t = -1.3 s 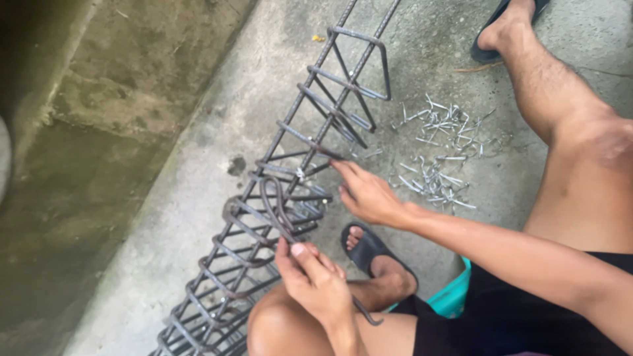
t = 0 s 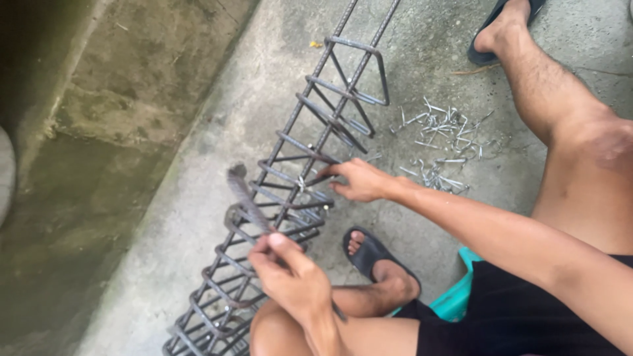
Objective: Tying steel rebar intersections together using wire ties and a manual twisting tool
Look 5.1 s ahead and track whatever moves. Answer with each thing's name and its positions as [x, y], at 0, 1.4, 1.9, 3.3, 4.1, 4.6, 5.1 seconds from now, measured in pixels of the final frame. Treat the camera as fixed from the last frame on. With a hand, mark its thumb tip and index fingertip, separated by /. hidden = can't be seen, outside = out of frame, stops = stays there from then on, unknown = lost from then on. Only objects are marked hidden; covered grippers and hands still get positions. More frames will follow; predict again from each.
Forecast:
steel twisting hook with loop handle: [277, 237] [335, 193] [325, 209] [276, 248] [272, 239] [295, 244] [371, 223]
left hand: [275, 239]/[277, 238] [339, 201]/[338, 193] [334, 216]/[338, 210] [275, 246]/[275, 229] [270, 239]/[273, 222] [308, 249]/[306, 235] [374, 241]/[374, 233]
right hand: [338, 187]/[321, 178] [341, 167]/[340, 162] [340, 165]/[341, 163] [322, 193]/[317, 185] [322, 195]/[317, 185] [362, 254]/[344, 244] [423, 218]/[431, 237]

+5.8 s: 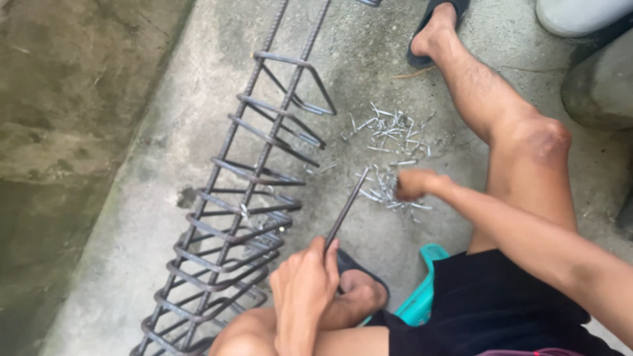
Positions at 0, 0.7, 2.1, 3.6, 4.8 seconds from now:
steel twisting hook with loop handle: [333, 232] [327, 238] [280, 240] [302, 237] [325, 223]
folded silver tie wire: hidden [409, 200] [312, 239] [338, 218] [344, 206]
left hand: [332, 248]/[321, 259] [328, 249]/[319, 257] [296, 259]/[321, 250] [322, 244]/[329, 232] [352, 237]/[353, 231]
right hand: [402, 195]/[414, 198] [412, 208]/[422, 216] [314, 220]/[346, 243] [342, 201]/[349, 197] [334, 167]/[325, 182]

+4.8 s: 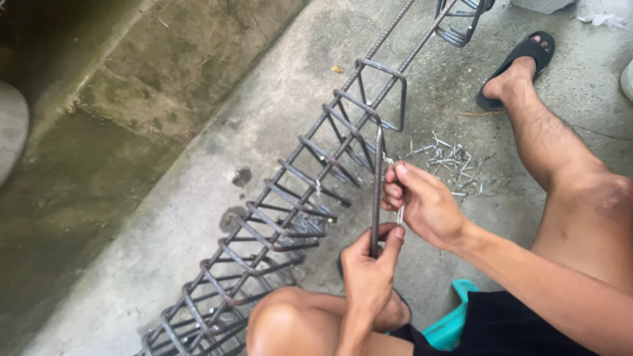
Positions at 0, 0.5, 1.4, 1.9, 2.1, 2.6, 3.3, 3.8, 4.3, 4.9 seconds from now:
steel twisting hook with loop handle: [376, 220] [369, 216] [358, 227] [365, 226] [366, 227] [356, 220] [347, 217] [356, 221] [360, 233] [337, 240]
folded silver tie wire: [400, 206] [404, 209] [389, 207] [395, 211] [400, 208] [406, 208] [411, 221] [398, 219] [389, 224] [383, 243]
left hand: [399, 236]/[400, 233] [392, 235]/[395, 237] [370, 232]/[380, 240] [377, 237]/[383, 254] [381, 237]/[388, 253] [377, 235]/[389, 246] [370, 240]/[380, 252] [381, 240]/[360, 218] [388, 247]/[385, 238] [366, 249]/[368, 245]
right hand: [401, 169]/[390, 180] [416, 140]/[432, 165] [422, 160]/[415, 166] [433, 155]/[420, 172] [433, 166]/[422, 178] [426, 190]/[413, 189] [439, 196]/[429, 207] [410, 195]/[398, 200] [390, 203]/[377, 204] [379, 241]/[377, 252]

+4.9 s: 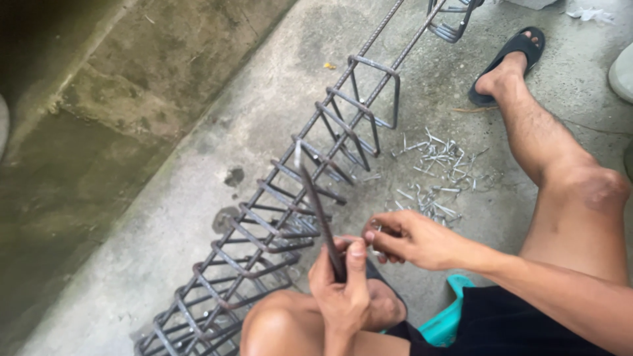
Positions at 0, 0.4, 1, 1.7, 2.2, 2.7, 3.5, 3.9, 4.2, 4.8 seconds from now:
steel twisting hook with loop handle: [329, 240] [332, 227] [336, 226] [316, 223] [321, 221] [282, 226] [278, 226] [276, 225] [279, 226] [272, 230]
folded silver tie wire: [376, 242] [365, 251] [365, 233] [354, 238] [353, 224] [298, 144] [271, 155] [277, 152] [270, 150] [271, 146]
left hand: [359, 249]/[361, 244] [359, 243]/[361, 242] [361, 235]/[367, 233] [340, 228]/[341, 228] [342, 226]/[343, 220] [299, 228]/[308, 220] [294, 224]/[302, 219] [292, 225]/[300, 220] [296, 224]/[302, 219] [285, 236]/[278, 219]
right hand: [372, 240]/[370, 251] [381, 269]/[379, 274] [379, 244]/[378, 256] [373, 237]/[362, 214] [370, 236]/[360, 221] [306, 161]/[297, 149] [272, 161]/[276, 162] [274, 156]/[279, 160] [274, 154]/[274, 155] [272, 150]/[275, 151]

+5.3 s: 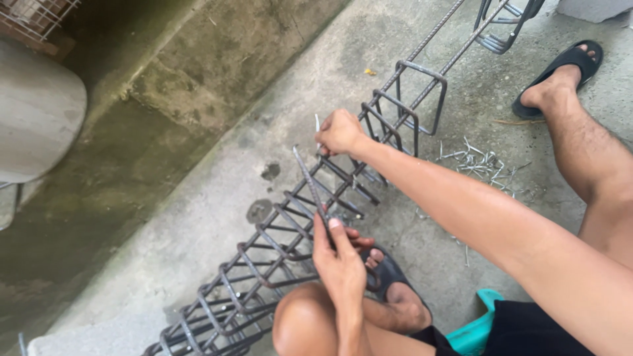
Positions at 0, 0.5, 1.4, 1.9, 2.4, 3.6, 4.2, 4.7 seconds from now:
steel twisting hook with loop handle: [324, 220] [317, 218] [305, 216] [307, 206] [303, 214] [309, 206] [303, 151] [296, 134]
folded silver tie wire: [319, 141] [321, 164] [327, 166] [327, 168] [323, 171] [323, 154] [319, 156] [316, 157]
left hand: [335, 224]/[325, 206] [328, 225]/[315, 206] [309, 227]/[302, 208] [308, 226]/[303, 211] [305, 237]/[299, 214] [313, 224]/[308, 209] [276, 170]/[304, 136] [303, 148]/[300, 122]
right hand: [322, 139]/[321, 147] [322, 167]/[318, 162] [333, 185]/[330, 182] [329, 183]/[326, 178] [328, 174]/[326, 172] [321, 151]/[316, 150] [323, 154]/[316, 152] [321, 155]/[316, 159]

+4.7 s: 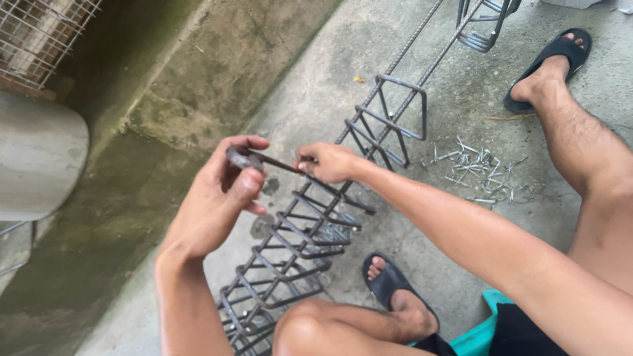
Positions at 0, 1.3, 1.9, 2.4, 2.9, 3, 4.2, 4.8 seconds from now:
steel twisting hook with loop handle: [259, 158] [210, 204] [271, 259] [303, 243] [336, 211] [341, 208] [257, 100] [246, 101]
folded silver tie wire: [302, 168] [310, 175] stops
left hand: [262, 175]/[266, 144] [132, 169]/[141, 168] [191, 309]/[197, 291] [250, 289]/[239, 234] [349, 258]/[346, 227] [367, 241]/[361, 213] [204, 47]/[203, 78] [201, 55]/[195, 83]
right hand: [306, 166]/[301, 169] [311, 185]/[301, 174] [312, 190]/[301, 169] [312, 189]/[303, 173] [308, 189]/[302, 172] [309, 189]/[299, 167] [306, 187]/[310, 161] [312, 181]/[288, 159]

